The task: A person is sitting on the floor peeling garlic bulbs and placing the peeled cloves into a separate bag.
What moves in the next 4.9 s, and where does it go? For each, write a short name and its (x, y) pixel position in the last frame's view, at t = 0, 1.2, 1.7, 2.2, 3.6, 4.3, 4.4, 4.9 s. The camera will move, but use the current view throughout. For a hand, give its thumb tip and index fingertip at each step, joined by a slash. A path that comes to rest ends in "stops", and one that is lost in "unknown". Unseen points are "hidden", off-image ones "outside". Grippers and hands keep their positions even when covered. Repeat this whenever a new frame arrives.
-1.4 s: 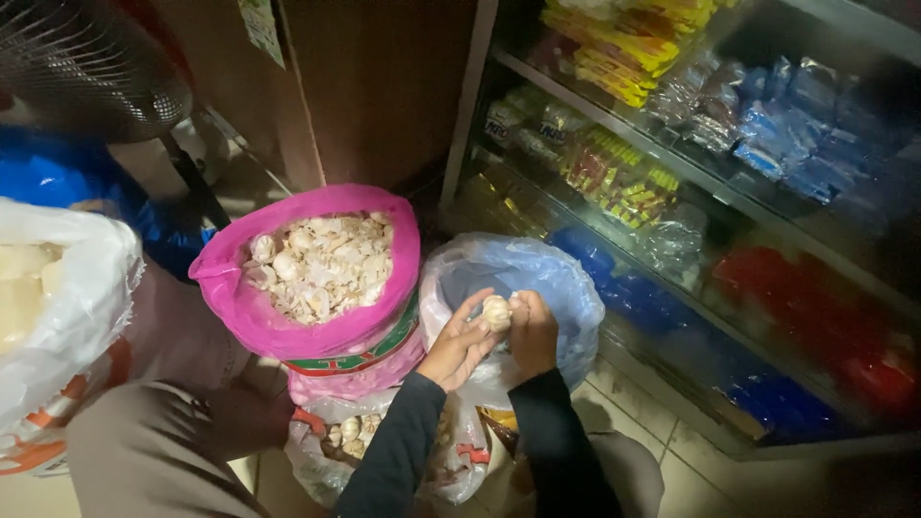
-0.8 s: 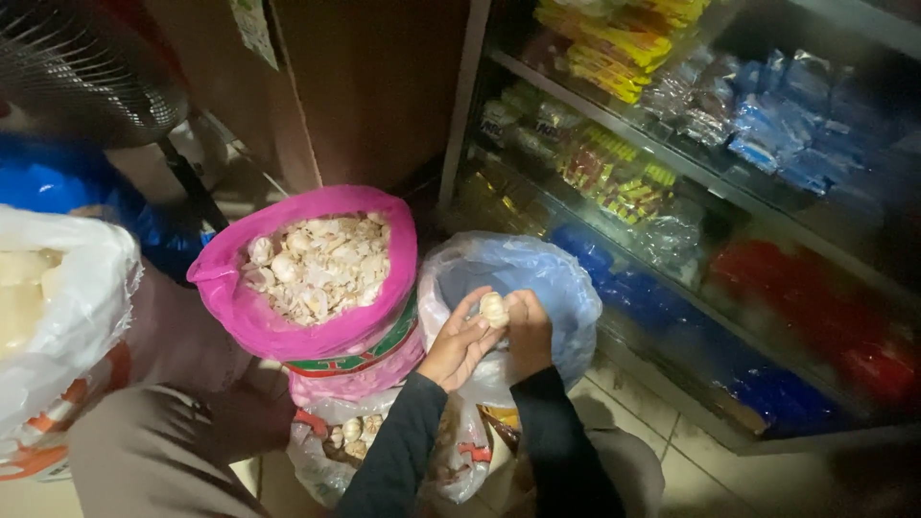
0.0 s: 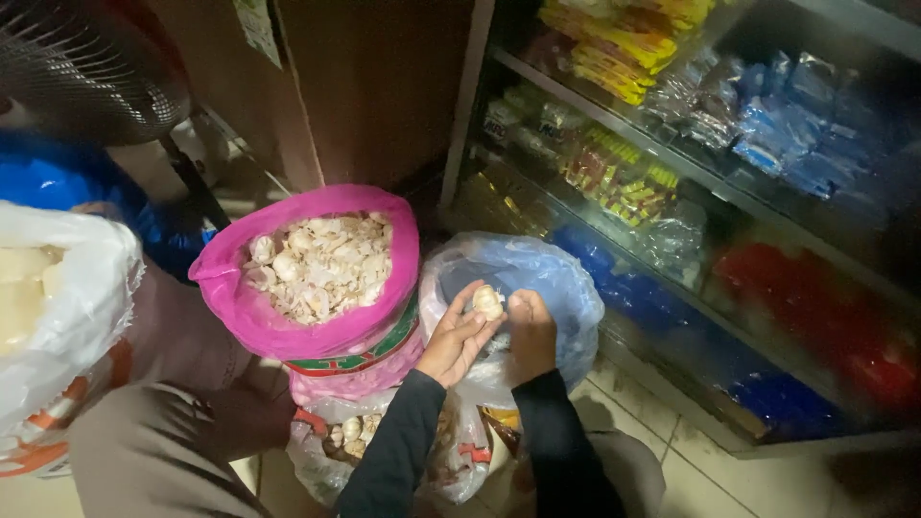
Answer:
left hand: (483, 318)/(478, 281) (491, 322)/(486, 287) (490, 313)/(478, 282) (493, 314)/(476, 286) (492, 313)/(488, 307) (316, 300)/(314, 271) (340, 301)/(334, 266) (322, 279)/(332, 275)
right hand: (514, 298)/(510, 298) (512, 299)/(512, 310) (513, 304)/(530, 290) (501, 307)/(498, 298) (514, 305)/(510, 282) (418, 433)/(398, 416) (416, 422)/(391, 401) (424, 387)/(403, 371)

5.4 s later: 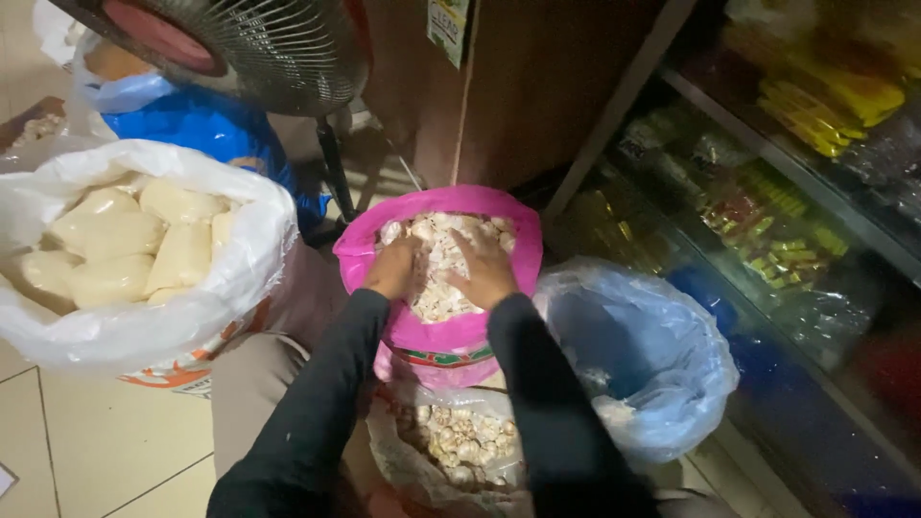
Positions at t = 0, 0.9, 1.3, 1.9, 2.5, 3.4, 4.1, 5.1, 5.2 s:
left hand: (419, 269)/(421, 247) (448, 259)/(459, 246) (449, 290)/(440, 272) (444, 281)/(441, 267) (424, 284)/(426, 271) (461, 315)/(465, 291) (416, 268)/(421, 253) (436, 251)/(439, 249) (452, 242)/(452, 239)
right hand: (443, 279)/(454, 237) (512, 237)/(505, 231) (559, 289)/(556, 266) (447, 312)/(448, 268) (469, 241)/(466, 244) (464, 267)/(465, 233) (454, 275)/(453, 275) (461, 229)/(455, 228) (477, 227)/(472, 223)

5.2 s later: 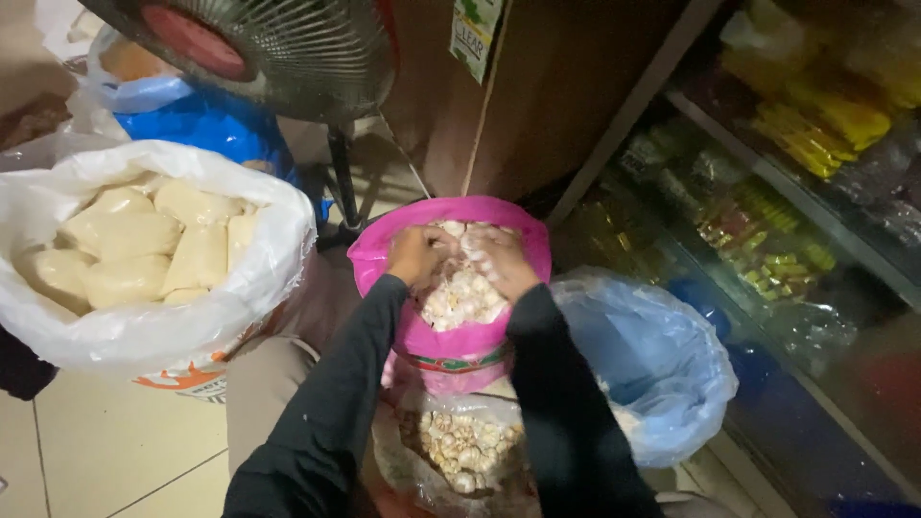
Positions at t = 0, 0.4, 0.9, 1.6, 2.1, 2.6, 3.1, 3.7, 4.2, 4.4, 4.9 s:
handful of loose garlic skins: (463, 249) (607, 320) hidden hidden hidden hidden hidden hidden hidden hidden hidden
papery garlic piece with stalk: hidden hidden hidden (537, 281) (612, 344) (626, 345) (623, 340) (619, 345) (611, 344) (607, 362) hidden
left hand: (454, 251)/(454, 247) (602, 318)/(603, 302) (435, 249)/(437, 230) (532, 265)/(524, 253) (608, 336)/(603, 338) (622, 343)/(605, 346) (626, 362)/(608, 328) (613, 344)/(606, 326) (604, 345)/(600, 328) (588, 336)/(587, 319) (422, 271)/(416, 247)
right hand: (479, 236)/(474, 232) (609, 309)/(610, 315) (615, 331)/(605, 319) (603, 356)/(605, 333) (617, 356)/(619, 341) (643, 349)/(629, 354) (645, 343)/(639, 334) (637, 349)/(635, 356) (623, 349)/(630, 368) (616, 358)/(618, 363) (620, 357)/(616, 340)

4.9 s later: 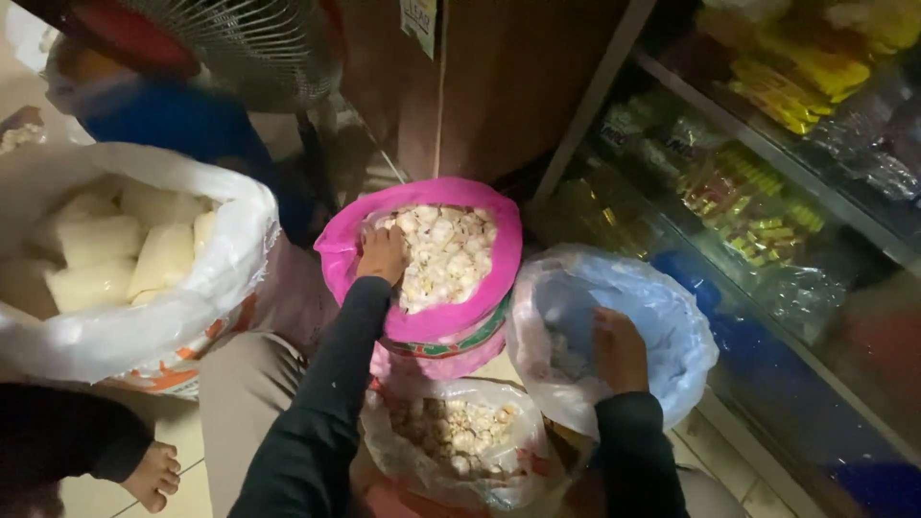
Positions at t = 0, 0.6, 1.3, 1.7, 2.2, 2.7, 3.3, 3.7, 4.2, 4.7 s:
large white garlic bulb: hidden (465, 238) (593, 313) (602, 318) (608, 315) (607, 319) (583, 313) (590, 326) (562, 300) (593, 304)
left hand: (405, 255)/(396, 232) (483, 259)/(468, 219) (607, 329)/(598, 288) (614, 330)/(610, 294) (621, 330)/(620, 296) (625, 326)/(621, 299) (570, 290)/(577, 294) (590, 290)/(597, 296) (554, 281)/(567, 284) (592, 299)/(592, 286)
right hand: (599, 323)/(595, 307) (580, 312)/(583, 296) (616, 317)/(608, 304) (617, 309)/(612, 303) (632, 304)/(628, 301) (650, 312)/(630, 309) (634, 311)/(640, 304) (602, 316)/(588, 314) (667, 317)/(664, 333) (599, 313)/(607, 291)

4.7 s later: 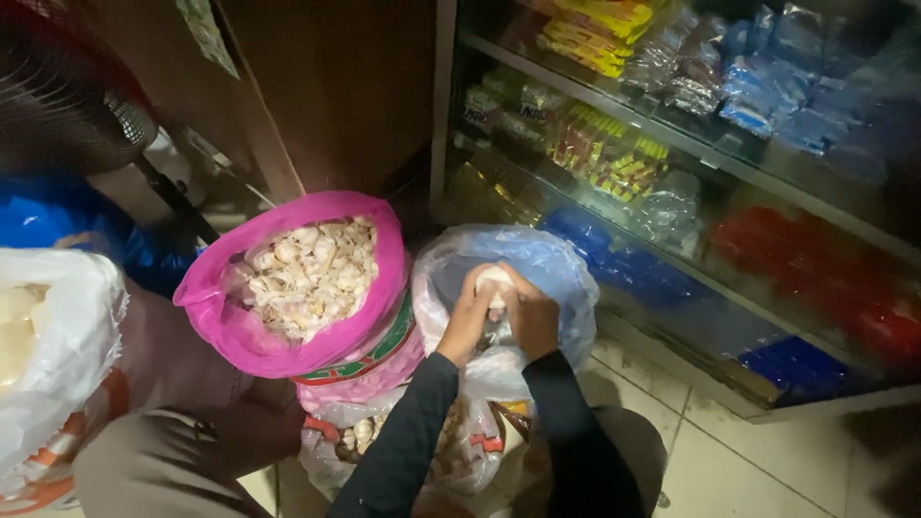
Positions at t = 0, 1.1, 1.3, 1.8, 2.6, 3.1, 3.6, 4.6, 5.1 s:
left hand: (488, 280)/(490, 268) (494, 291)/(482, 266) (493, 290)/(481, 265) (496, 298)/(489, 273) (500, 298)/(487, 265) (494, 299)/(485, 265) (488, 297)/(480, 260) (483, 291)/(485, 268) (489, 298)/(478, 268)
right hand: (500, 292)/(503, 269) (515, 277)/(509, 271) (502, 288)/(506, 274) (516, 281)/(511, 277) (497, 295)/(507, 267) (505, 284)/(501, 275) (504, 290)/(508, 290) (510, 284)/(507, 281) (496, 288)/(499, 271)

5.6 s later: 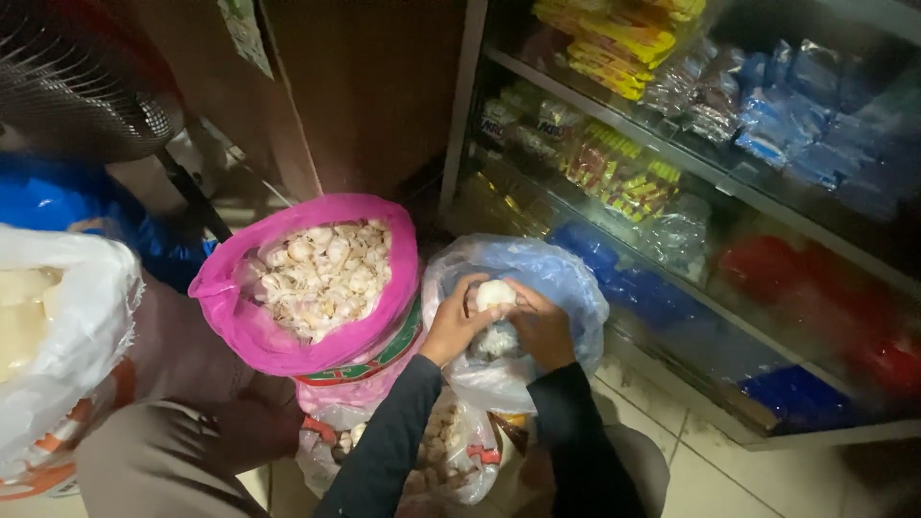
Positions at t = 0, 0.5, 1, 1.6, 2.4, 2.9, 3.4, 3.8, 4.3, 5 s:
large white garlic bulb: (494, 296) (492, 299) (498, 299) (495, 292) (504, 300) (489, 305) (495, 302) (501, 303) (510, 306) (500, 297)
left hand: (503, 307)/(490, 274) (498, 306)/(488, 282) (500, 309)/(494, 278) (498, 301)/(492, 274) (496, 306)/(499, 277) (499, 309)/(494, 284) (500, 309)/(498, 282) (500, 310)/(496, 282) (510, 318)/(502, 293) (500, 306)/(490, 284)
right hand: (504, 310)/(506, 284) (514, 295)/(514, 292) (523, 297)/(532, 287) (514, 294)/(514, 279) (534, 292)/(526, 287) (505, 300)/(503, 293) (506, 303)/(511, 282) (518, 295)/(518, 286) (527, 291)/(517, 287) (521, 302)/(519, 303)

